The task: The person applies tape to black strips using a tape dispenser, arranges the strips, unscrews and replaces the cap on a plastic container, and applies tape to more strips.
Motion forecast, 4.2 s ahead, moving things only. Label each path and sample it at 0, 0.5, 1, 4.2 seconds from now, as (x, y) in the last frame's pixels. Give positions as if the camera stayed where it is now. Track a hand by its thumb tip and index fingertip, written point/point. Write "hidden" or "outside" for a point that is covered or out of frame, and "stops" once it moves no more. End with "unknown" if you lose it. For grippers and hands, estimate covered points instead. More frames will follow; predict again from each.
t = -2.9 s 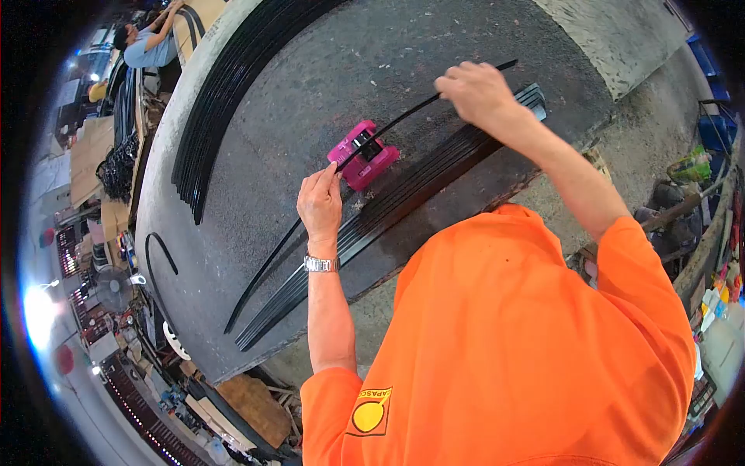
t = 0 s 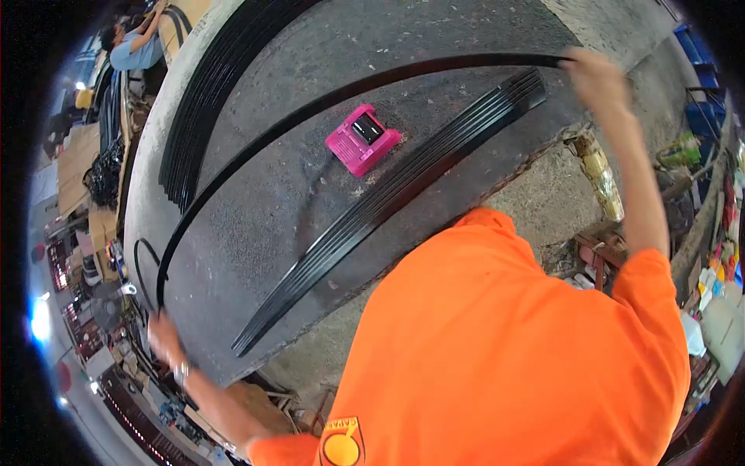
long curved black strip: (324, 103) (275, 184) (251, 238) hidden

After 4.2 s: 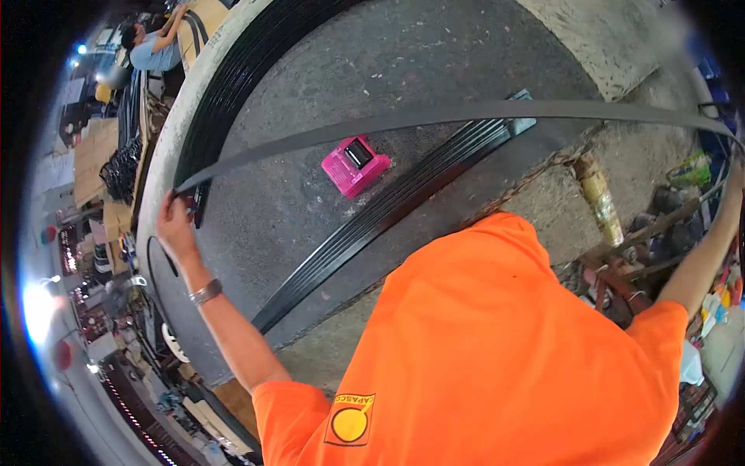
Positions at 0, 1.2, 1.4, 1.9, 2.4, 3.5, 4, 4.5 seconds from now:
long curved black strip: hidden (369, 90) (369, 90) (369, 90) (369, 90) (283, 154) (289, 143) (310, 119)

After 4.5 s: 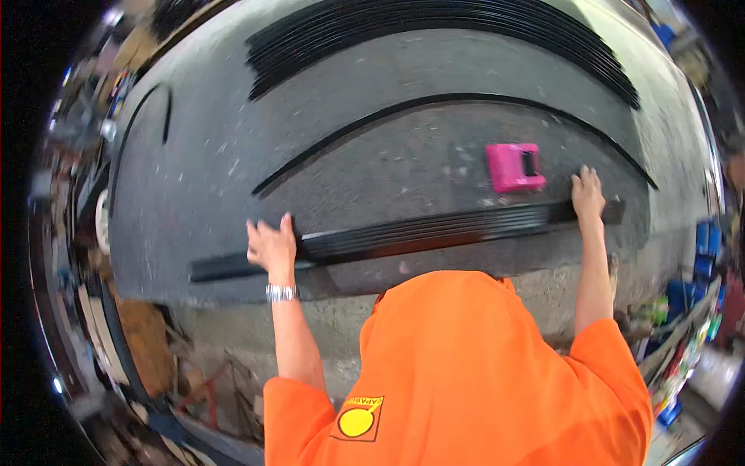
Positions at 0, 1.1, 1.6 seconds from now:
long curved black strip: (466, 97) (504, 103) (513, 99)
left hand: (286, 216)/(261, 222) (290, 167)/(290, 126) (298, 187)/(301, 148)
right hand: (575, 177)/(585, 167) (636, 174)/(640, 162) (642, 198)/(644, 186)

